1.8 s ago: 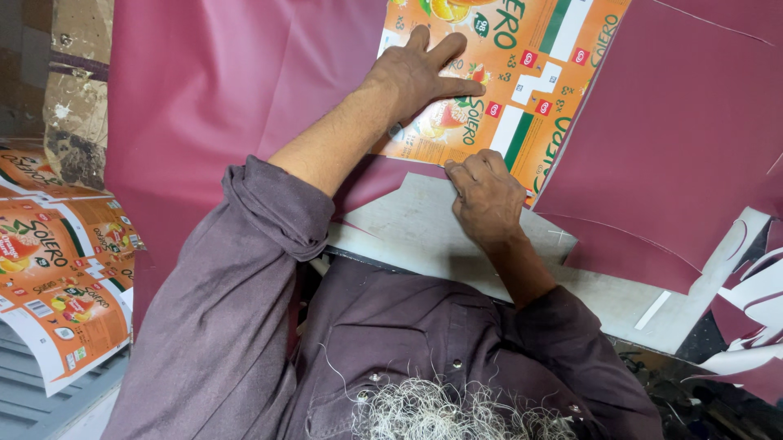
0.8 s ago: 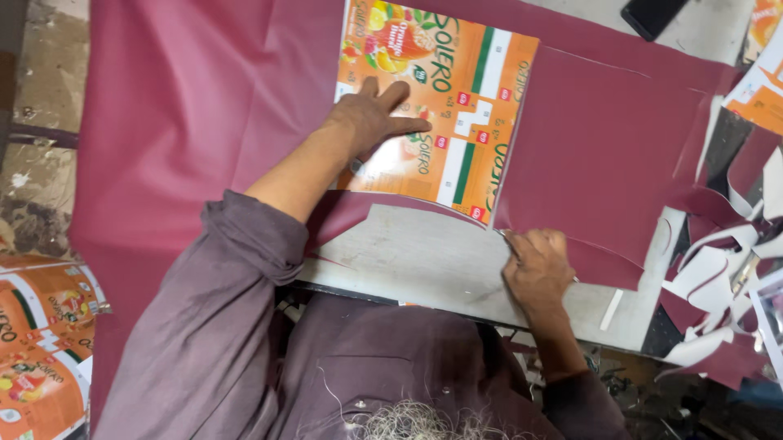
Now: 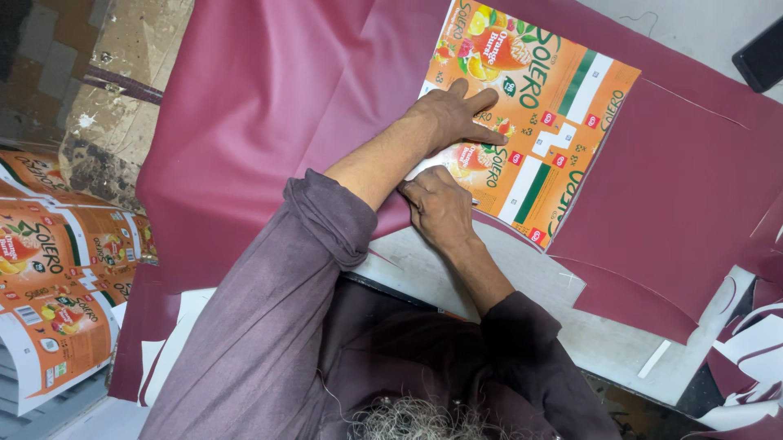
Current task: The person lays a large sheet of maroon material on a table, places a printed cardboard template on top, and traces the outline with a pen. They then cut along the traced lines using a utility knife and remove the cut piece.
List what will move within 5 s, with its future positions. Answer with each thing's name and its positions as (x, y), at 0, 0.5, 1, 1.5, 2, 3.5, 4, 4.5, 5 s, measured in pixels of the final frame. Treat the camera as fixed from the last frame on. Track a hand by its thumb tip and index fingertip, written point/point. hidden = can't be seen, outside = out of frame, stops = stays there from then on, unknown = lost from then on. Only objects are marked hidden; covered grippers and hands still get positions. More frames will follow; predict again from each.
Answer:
teal utility knife: (407, 196) (408, 197) (449, 207) (488, 217) (592, 223) (746, 262) (729, 275) stops
large maroon sheet: (300, 110) (300, 110) (300, 110) (300, 110) (300, 110) (300, 110) (300, 110) (251, 104) (282, 61)
maroon cut panel with white backing: hidden hidden hidden hidden hidden (478, 89) (497, 75) (507, 106) (518, 226)
left hand: (437, 133)/(499, 146) (445, 135)/(499, 150) (449, 133)/(499, 144) (462, 137)/(500, 139) (454, 143)/(494, 137) (478, 122)/(460, 114) (442, 157)/(445, 138) (425, 13)/outside (448, 28)/outside
right hand: (411, 195)/(401, 186) (419, 202)/(408, 188) (461, 212)/(448, 196) (493, 222)/(483, 212) (591, 228)/(590, 220) (729, 268)/(768, 252) (505, 168)/(523, 136) (453, 128)/(467, 136) (511, 231)/(517, 224)

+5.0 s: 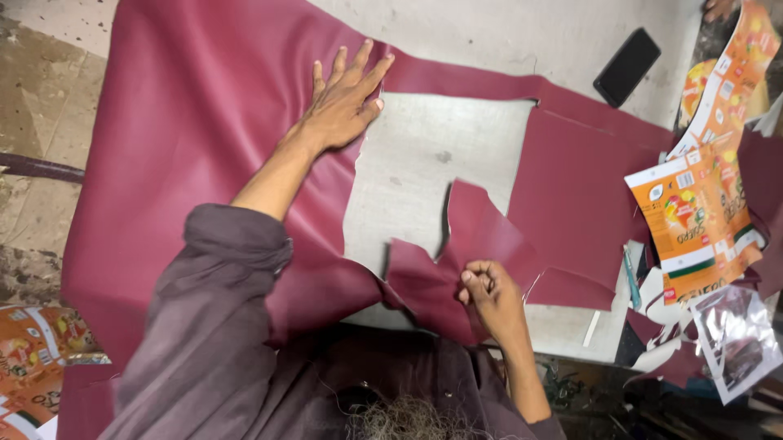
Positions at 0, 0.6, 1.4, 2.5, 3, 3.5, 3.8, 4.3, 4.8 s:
teal utility knife: (631, 276) (631, 276) (631, 276) (606, 255) (478, 239) (368, 230) (377, 230) (406, 245) hidden
large maroon sheet: (214, 141) (227, 168) (228, 165) (229, 152) (213, 118) stops
maroon cut panel with white backing: (465, 263) (461, 216) (466, 268) (386, 147) (386, 147) (386, 147) (386, 147) (386, 147) (492, 95)
left hand: (384, 108)/(395, 68) (331, 252)/(335, 234) (383, 283)/(373, 271) (364, 227)/(362, 209) (344, 244)/(345, 196) (334, 255)/(337, 198) (334, 252)/(337, 194) (338, 246)/(334, 184) (592, 210)/(621, 196)
right hand: (465, 274)/(468, 266) (368, 246)/(349, 213) (420, 279)/(412, 264) (612, 271)/(623, 257) (485, 248)/(482, 234) (367, 234)/(363, 232) (378, 234)/(375, 232) (414, 245)/(415, 244) (626, 276)/(620, 256)

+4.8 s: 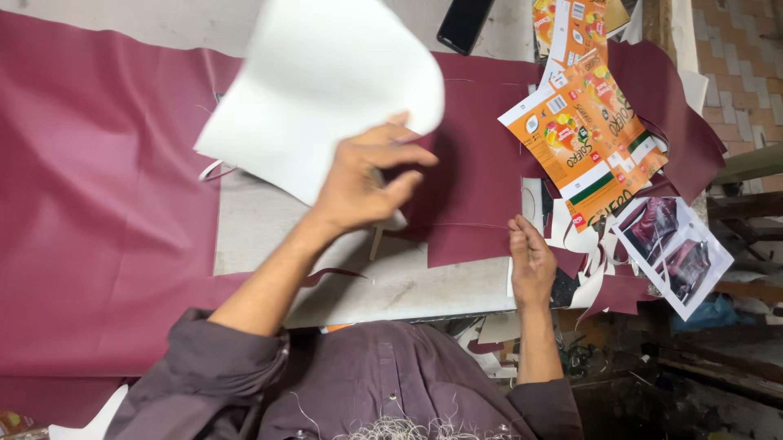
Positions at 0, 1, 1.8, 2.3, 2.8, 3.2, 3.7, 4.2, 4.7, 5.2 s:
large maroon sheet: (104, 196) (104, 196) (104, 196) (104, 196) (104, 196) (104, 196) (104, 196) (183, 194) (146, 188) (146, 188)
maroon cut panel with white backing: (324, 104) (440, 211) (449, 200) (445, 178) (446, 173) (451, 171) (461, 159) (396, 192) (392, 174) (385, 126)
second maroon cut panel: (471, 153) (471, 153) (471, 153) hidden hidden hidden hidden (475, 194) (471, 144) (410, 127)
small maroon offcut strip: (467, 244) (467, 244) (467, 244) (467, 244) (467, 244) (467, 244) (467, 244) (433, 272) (432, 256) (422, 221)
left hand: (412, 182)/(426, 161) (338, 189)/(334, 176) (401, 151)/(381, 124) (402, 101)/(391, 86) (390, 104)/(373, 95) (394, 102)/(369, 97) (402, 161)/(381, 145) (362, 199)/(327, 183) (358, 178)/(328, 166) (367, 184)/(317, 164)
right hand: (515, 233)/(513, 215) (499, 188)/(499, 177) (510, 175)/(512, 165) (519, 164)/(528, 141) (520, 155)/(530, 152) (512, 156)/(527, 152) (491, 145)/(503, 143) (524, 158)/(530, 151) (455, 192)/(464, 179) (473, 88)/(466, 35)

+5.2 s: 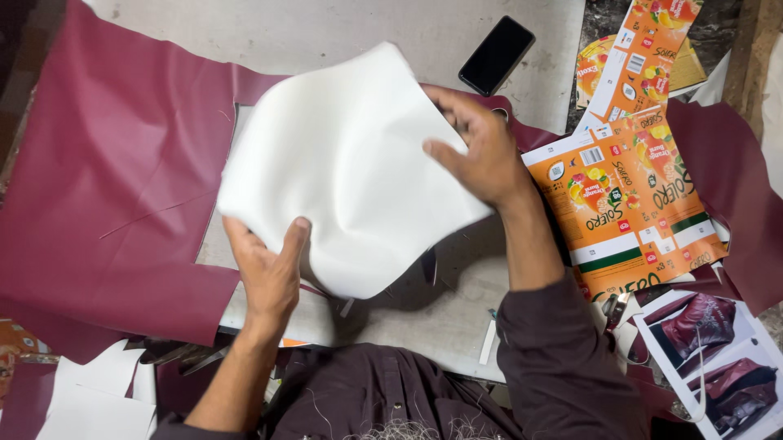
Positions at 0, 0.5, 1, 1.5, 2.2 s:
maroon cut panel with white backing: (349, 171) (317, 218) (324, 224) stops
second maroon cut panel: (401, 173) (339, 148) (350, 159) (350, 159) (402, 199)
small maroon offcut strip: (402, 269) (407, 234) (413, 252) (543, 428) hidden
left hand: (308, 225)/(268, 198) (322, 272)/(308, 257) (374, 214)/(375, 185) (377, 217)/(378, 185) (262, 213)/(244, 199)
right hand: (430, 146)/(433, 94) (415, 230)/(426, 182) (412, 218)/(415, 215) (510, 403)/(511, 394) (375, 244)/(386, 258)

